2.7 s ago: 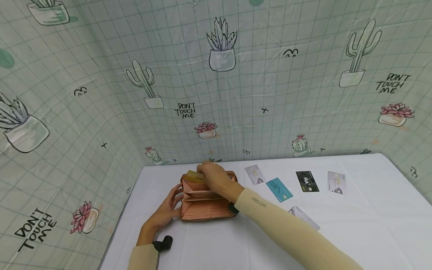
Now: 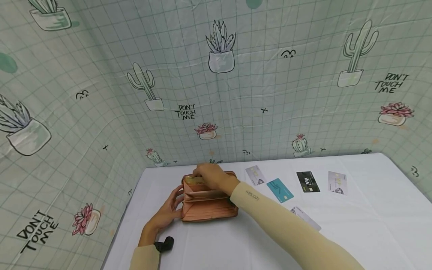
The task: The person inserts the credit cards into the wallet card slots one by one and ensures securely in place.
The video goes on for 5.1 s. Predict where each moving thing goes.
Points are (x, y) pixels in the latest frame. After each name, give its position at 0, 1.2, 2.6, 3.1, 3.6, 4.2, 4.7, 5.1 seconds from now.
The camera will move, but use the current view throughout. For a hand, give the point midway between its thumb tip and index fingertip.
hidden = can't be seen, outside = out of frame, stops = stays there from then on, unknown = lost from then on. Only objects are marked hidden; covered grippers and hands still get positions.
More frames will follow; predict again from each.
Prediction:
teal credit card: (280, 191) (280, 191) (280, 191) (280, 191) (280, 190) (277, 191) (278, 189) (270, 181)
right hand: (197, 177) (204, 180) (278, 182) (285, 186) (281, 188) (281, 190) (281, 186) (275, 180)

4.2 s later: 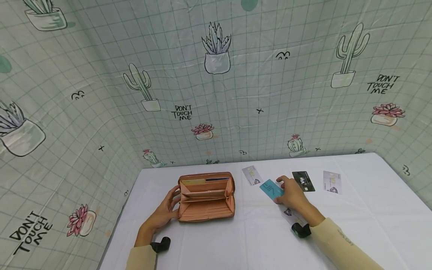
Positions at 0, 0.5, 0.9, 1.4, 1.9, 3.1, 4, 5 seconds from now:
teal credit card: (273, 191) (274, 189) (266, 180) (250, 171) (232, 169) (217, 173) (216, 176) (215, 178)
right hand: (277, 189) (277, 186) (271, 179) (256, 170) (239, 167) (224, 170) (221, 172) (220, 175)

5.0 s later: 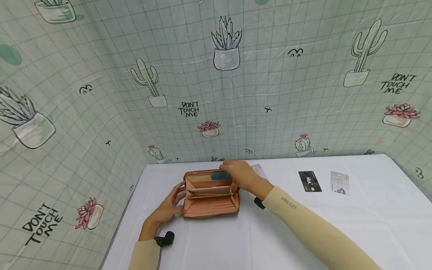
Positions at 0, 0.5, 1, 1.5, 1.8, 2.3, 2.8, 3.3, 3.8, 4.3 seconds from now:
left hand: (190, 194) (190, 194) (190, 195) (190, 196) (189, 197) (191, 196) (194, 198) (190, 195) (190, 181) (191, 184)
right hand: (225, 173) (225, 178) (227, 181) (230, 180) (243, 183) (250, 192) (246, 197) (246, 198) (246, 198) (247, 189)

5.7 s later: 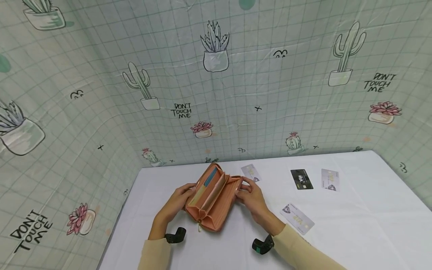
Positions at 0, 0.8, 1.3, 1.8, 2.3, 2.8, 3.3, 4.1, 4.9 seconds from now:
gold credit card: (198, 196) (199, 202) (203, 204) (203, 203) (201, 207) (201, 210) (205, 208) (208, 210) (213, 211)
teal credit card: (210, 178) (205, 181) (207, 183) (207, 182) (198, 186) (194, 189) (191, 192) (189, 201) (191, 206)
left hand: (198, 185) (197, 190) (201, 189) (204, 180) (191, 182) (189, 182) (186, 183) (180, 192) (185, 195)
right hand: (241, 183) (237, 194) (238, 199) (239, 199) (239, 198) (236, 199) (236, 190) (237, 183) (233, 177)

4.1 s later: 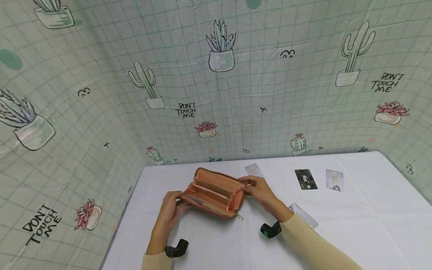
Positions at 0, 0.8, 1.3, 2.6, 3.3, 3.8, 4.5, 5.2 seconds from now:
gold credit card: (212, 209) (217, 210) (218, 210) (220, 214) stops
teal credit card: (193, 200) (194, 204) (195, 207) (197, 213) stops
left hand: (184, 191) (189, 193) (190, 195) stops
right hand: (241, 182) (237, 176) (237, 176) (245, 176) (279, 185) (298, 198) (299, 212) (300, 207)

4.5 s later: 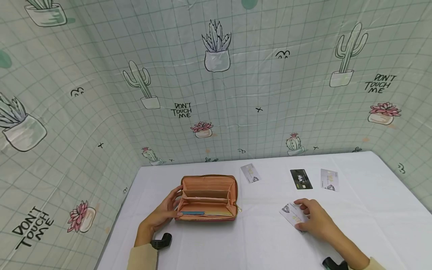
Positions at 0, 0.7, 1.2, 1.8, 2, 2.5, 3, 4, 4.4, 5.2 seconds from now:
silver credit card with diamond print: (295, 216) (296, 211) (285, 199) (260, 185) (254, 181) (235, 175) (218, 172) (201, 171) (197, 172) (194, 178)
right hand: (295, 212) (296, 206) (288, 195) (265, 183) (259, 180) (240, 170) (224, 168) (206, 166) (202, 168) (198, 173)

